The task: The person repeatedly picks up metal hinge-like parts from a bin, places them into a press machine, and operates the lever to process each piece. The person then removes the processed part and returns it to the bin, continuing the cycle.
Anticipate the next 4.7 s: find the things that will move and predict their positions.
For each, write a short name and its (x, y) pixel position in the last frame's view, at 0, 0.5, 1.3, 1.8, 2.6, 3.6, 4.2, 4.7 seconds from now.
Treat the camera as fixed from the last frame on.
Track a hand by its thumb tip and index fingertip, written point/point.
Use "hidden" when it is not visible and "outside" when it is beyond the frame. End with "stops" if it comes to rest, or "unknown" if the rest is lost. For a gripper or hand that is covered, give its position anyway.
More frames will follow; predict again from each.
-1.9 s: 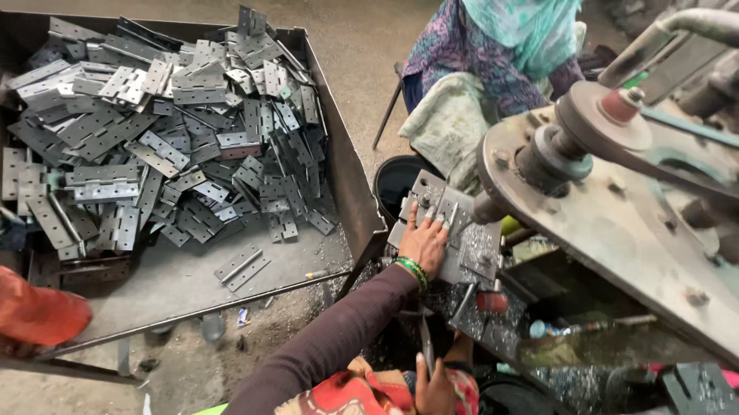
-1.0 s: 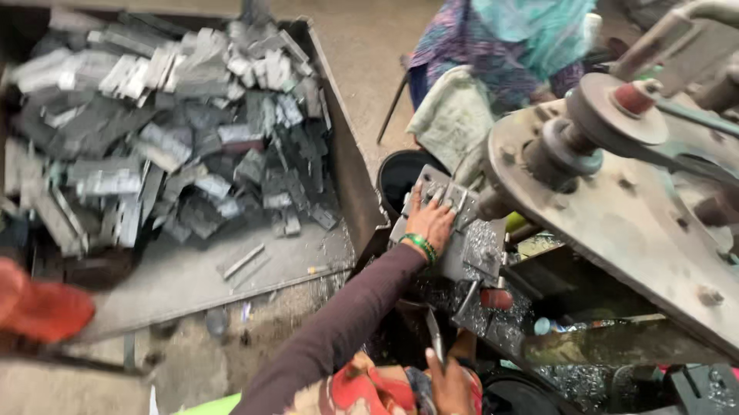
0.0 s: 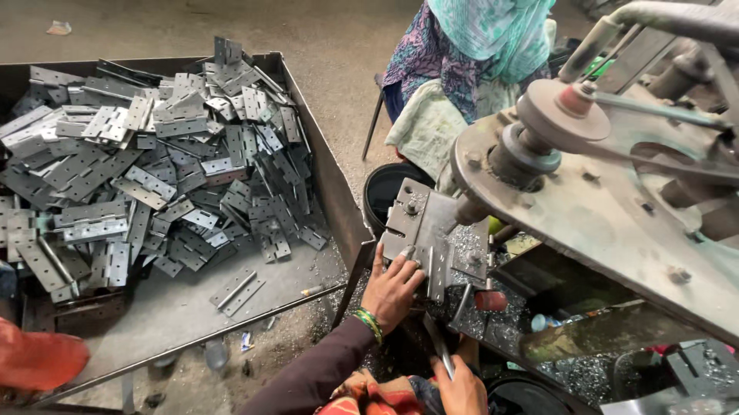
steel butt hinge: (431, 267) (444, 255) (434, 249) (434, 254) (436, 240) (440, 221) (441, 211) hidden
metal press lever: (438, 341) (438, 342) (431, 353) (437, 345) (427, 352) (439, 345) (438, 342) (439, 334)
left hand: (416, 288)/(425, 268) (437, 269)/(438, 256) (437, 279)/(430, 245) (423, 275)/(427, 254) (425, 260)/(429, 243) (429, 239)/(431, 239) (428, 255)/(429, 230) (360, 307)/(374, 287)
right hand: (436, 359)/(445, 365) (435, 365)/(441, 356) (429, 366)/(439, 371) (438, 363)/(444, 371) (425, 371)/(436, 371) (440, 366)/(448, 379) (441, 358)/(447, 370) (442, 347)/(446, 361)

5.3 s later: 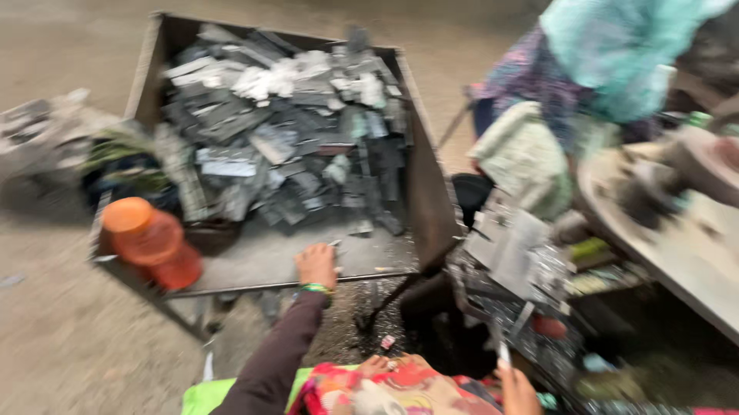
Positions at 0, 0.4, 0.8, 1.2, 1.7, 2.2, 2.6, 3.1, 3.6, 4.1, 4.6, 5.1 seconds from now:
steel butt hinge: (330, 254) (332, 253) (328, 245) (403, 244) (527, 276) (526, 264) (526, 268) (530, 264) (531, 255) (531, 249) (533, 243) (531, 237)
metal press lever: (503, 352) (500, 351) (494, 355) (486, 356) (486, 357) (493, 359) (473, 364) (466, 369) (476, 363) (482, 362) (475, 363) (468, 370)
left hand: (337, 267)/(330, 251) (328, 270)/(323, 241) (319, 258)/(314, 241) (384, 261)/(374, 243) (507, 293)/(509, 261) (500, 281)/(504, 262) (497, 295)/(504, 268) (492, 289)/(501, 266) (491, 280)/(499, 263) (492, 268)/(502, 251) (497, 261)/(504, 250) (505, 252)/(511, 238)
right hand: (496, 355)/(491, 356) (493, 349)/(488, 361) (492, 359)/(487, 374) (490, 378)/(490, 386) (493, 376)/(486, 389) (494, 374)/(498, 387) (478, 382)/(475, 389) (463, 377)/(478, 388) (472, 375)/(480, 391) (479, 375)/(487, 391) (470, 375)/(477, 391) (465, 378)/(469, 391)

